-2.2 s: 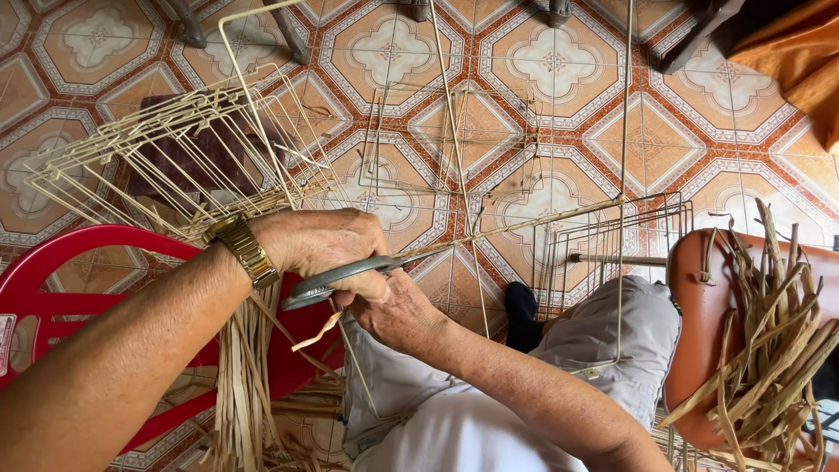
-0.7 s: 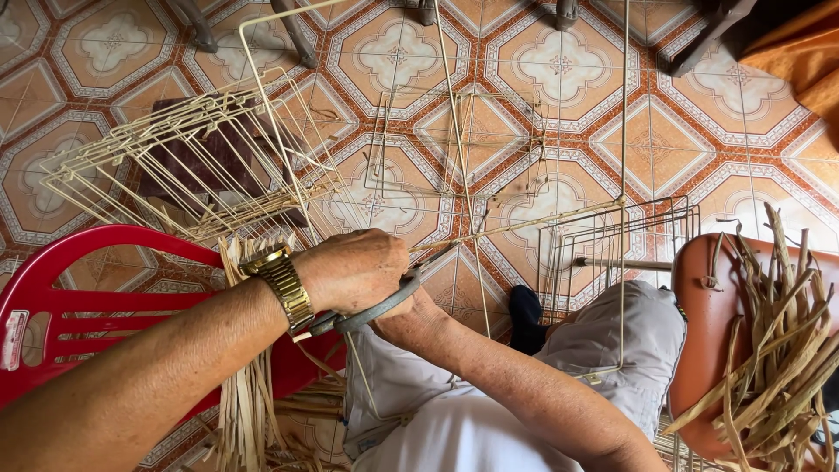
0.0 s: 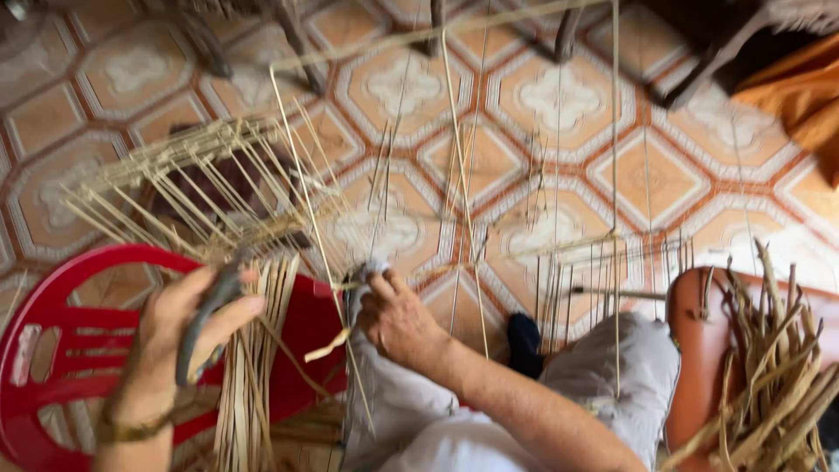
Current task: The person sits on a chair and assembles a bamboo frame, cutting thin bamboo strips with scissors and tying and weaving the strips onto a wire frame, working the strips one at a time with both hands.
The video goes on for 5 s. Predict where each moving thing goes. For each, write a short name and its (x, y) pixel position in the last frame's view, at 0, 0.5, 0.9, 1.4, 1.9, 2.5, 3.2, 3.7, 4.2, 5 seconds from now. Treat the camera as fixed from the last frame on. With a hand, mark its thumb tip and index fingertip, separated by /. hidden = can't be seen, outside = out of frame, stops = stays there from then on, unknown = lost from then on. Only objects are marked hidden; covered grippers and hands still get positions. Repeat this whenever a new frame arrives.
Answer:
grey-handled scissors: (214, 304) (268, 366) stops
rectangular cream wire frame: (472, 262) (501, 213) (506, 200) (494, 233) (486, 277) (471, 300) (494, 290) (495, 287) (493, 293) (511, 218)
pale dried fibre strip: (328, 346) (393, 224) (506, 121) (581, 119) (564, 233) (503, 242) (500, 273) (483, 291) (493, 283) (383, 227)
left hand: (249, 303)/(244, 284) (288, 378)/(261, 372) (457, 429)/(436, 336) (500, 263)/(515, 263) (496, 249)/(501, 260) (505, 259)/(493, 259) (490, 293)/(495, 299) (464, 323)/(469, 328) (495, 292)/(494, 285) (384, 246)/(383, 243)
right hand: (370, 322)/(376, 320) (384, 245)/(399, 249) (428, 151)/(428, 168) (543, 125)/(528, 129) (529, 268)/(524, 271) (484, 301)/(486, 293) (525, 235)/(513, 242) (517, 235)/(508, 243) (514, 248)/(505, 257) (544, 204)/(535, 205)

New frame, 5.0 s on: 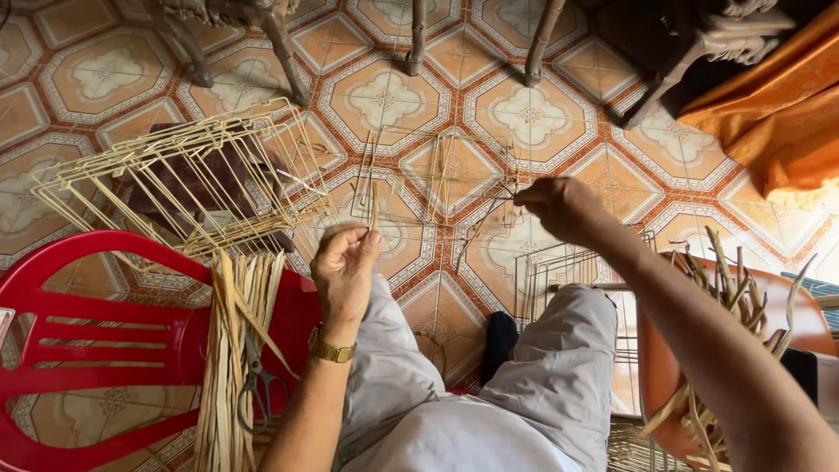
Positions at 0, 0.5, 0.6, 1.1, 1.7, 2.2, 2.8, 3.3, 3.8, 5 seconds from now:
rectangular cream wire frame: (492, 216) (494, 238) (478, 243) (471, 283) stops
pale dried fibre strip: (375, 216) (487, 278) (484, 285) (431, 264) (452, 267) (455, 262) (454, 256) (454, 256) (452, 257) (484, 295)
left hand: (376, 234)/(374, 231) (482, 302)/(481, 312) (485, 304)/(484, 314) (426, 276)/(427, 282) (451, 268)/(456, 271) (449, 262)/(452, 267) (446, 258)/(446, 266) (447, 258)/(447, 265) (444, 257)/(441, 261) (462, 274)/(466, 273)
right hand: (521, 202)/(513, 204) (500, 199)/(501, 175) (507, 227)/(497, 218) (491, 274)/(478, 274) (477, 265)/(478, 252) (476, 264)/(471, 253) (479, 264)/(492, 235) (476, 263)/(476, 252) (475, 248)/(474, 254) (473, 263)/(473, 260)

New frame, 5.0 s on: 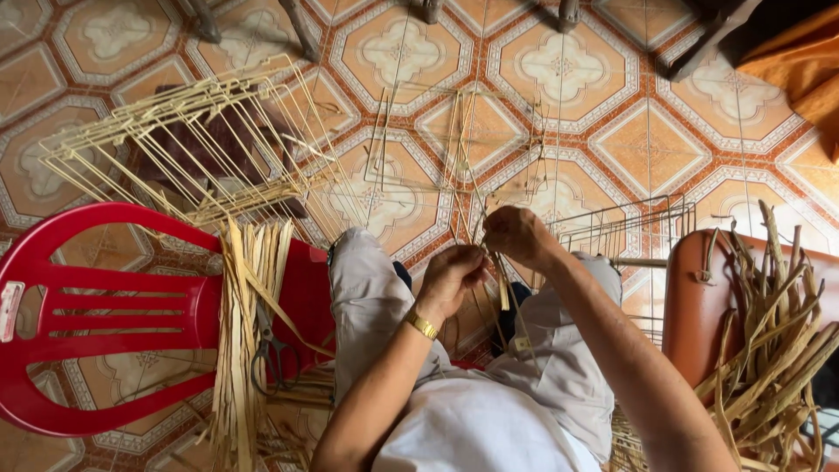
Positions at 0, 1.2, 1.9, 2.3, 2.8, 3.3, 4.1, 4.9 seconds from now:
rectangular cream wire frame: (488, 262) (497, 270) (505, 265) (508, 263) (513, 268) (521, 275) stops
pale dried fibre strip: (499, 278) (500, 265) (480, 232) (461, 219) (517, 295) (522, 297) (529, 299) (525, 275)
left hand: (477, 255)/(481, 254) (485, 250)/(483, 246) (475, 237)/(483, 253) (478, 227)/(479, 226) (515, 275)/(514, 271) (502, 273)/(508, 272) (507, 270)/(517, 261) (517, 273)/(520, 259)
right hand: (489, 243)/(490, 240) (480, 233)/(483, 237) (504, 239)/(504, 241) (513, 233)/(509, 237) (519, 247)/(517, 247) (517, 269)/(523, 257) (522, 267)/(530, 256) (528, 249)/(528, 257)

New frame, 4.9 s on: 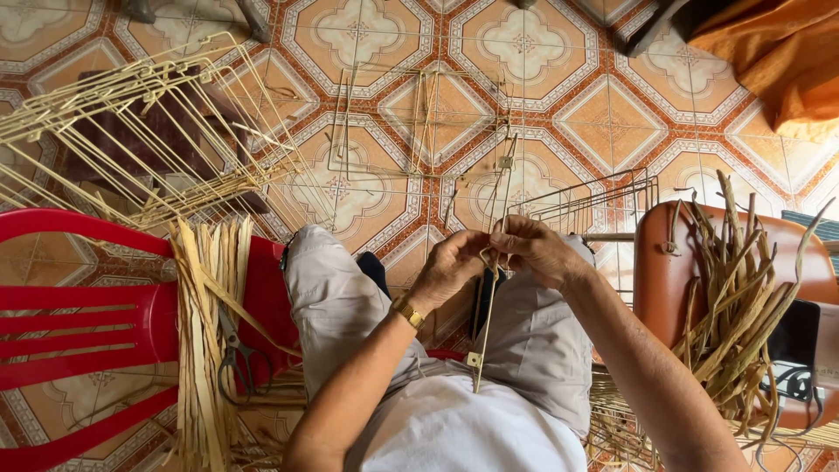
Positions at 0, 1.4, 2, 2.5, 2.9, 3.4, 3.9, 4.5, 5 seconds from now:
rectangular cream wire frame: (496, 265) (493, 242) (491, 279) (483, 279) (480, 291) (491, 303) (491, 303) (490, 314) (491, 301)
pale dried fibre strip: (496, 262) (475, 191) (476, 242) (480, 269) (460, 324) (476, 329) (486, 313) (500, 271) (511, 277)
left hand: (488, 260)/(490, 246) (488, 194)/(478, 195) (487, 253)/(480, 259) (478, 290)/(460, 286) (454, 290)/(469, 274) (489, 297)/(497, 303) (484, 289)/(491, 284) (495, 253)/(501, 247) (502, 295)/(506, 286)
right hand: (498, 236)/(498, 243) (509, 230)/(506, 234) (540, 307)/(537, 298) (494, 272)/(489, 269) (496, 290)/(508, 293) (501, 298)/(517, 303) (507, 303)/(515, 307) (503, 309)/(500, 307) (502, 310)/(499, 306)

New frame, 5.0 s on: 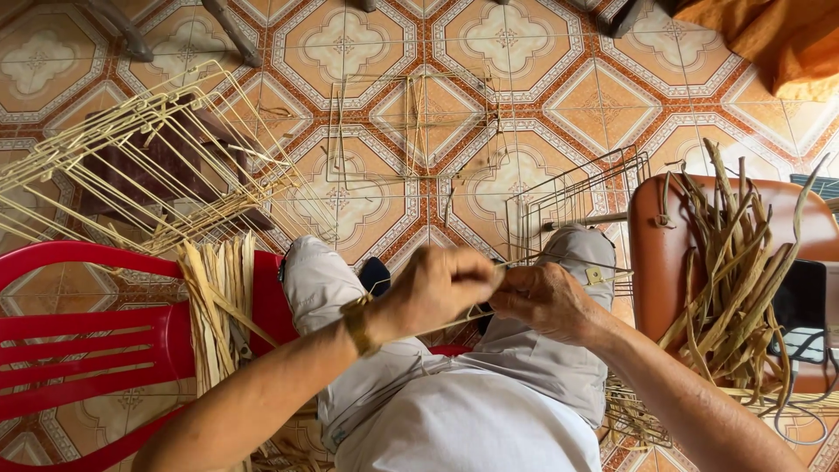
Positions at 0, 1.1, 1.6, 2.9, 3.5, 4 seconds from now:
rectangular cream wire frame: (482, 299) (479, 301) (479, 304) (466, 287) (473, 288) (466, 290)
pale dried fibre strip: (498, 273) (475, 322) (473, 289) (471, 289) (474, 281) (460, 290)
left hand: (489, 291)/(492, 282) (475, 304)/(475, 312) (468, 270)/(468, 268) (451, 280)/(457, 276) (463, 278)/(454, 279) (460, 287)/(473, 269)
right hand: (494, 306)/(492, 303) (484, 305)/(503, 308) (487, 306)/(484, 303) (475, 284)/(482, 280) (477, 284)/(480, 291) (470, 285)/(459, 287)

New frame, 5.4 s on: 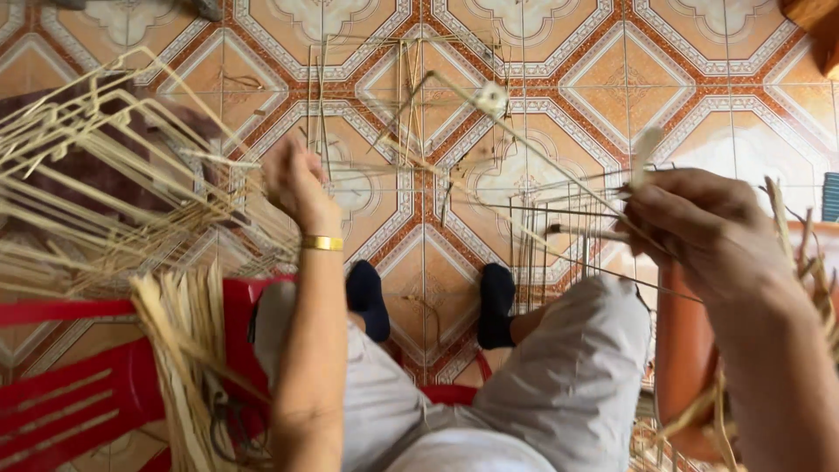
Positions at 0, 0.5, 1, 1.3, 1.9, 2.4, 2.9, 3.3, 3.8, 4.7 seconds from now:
rectangular cream wire frame: (537, 197) (559, 173) (574, 156) (561, 186) (476, 323) (474, 338) (479, 346) (479, 357) stops
pale dried fibre strip: (642, 157) (647, 173) (651, 189) (653, 198) (515, 279) (501, 301) hidden hidden hidden hidden
short dried fibre strip: (446, 201) (422, 169) (432, 172) (446, 227) (466, 329) (461, 339) (482, 338) (466, 348) (447, 358) (448, 369)
left hand: (292, 138)/(293, 145) (424, 192)/(413, 191) (453, 188)/(457, 189) (449, 281)/(456, 280) (413, 356)/(424, 345) (410, 357)/(419, 346) (496, 338)/(484, 331) (496, 381)/(483, 383) (471, 403)/(468, 387) (493, 356)/(507, 347)

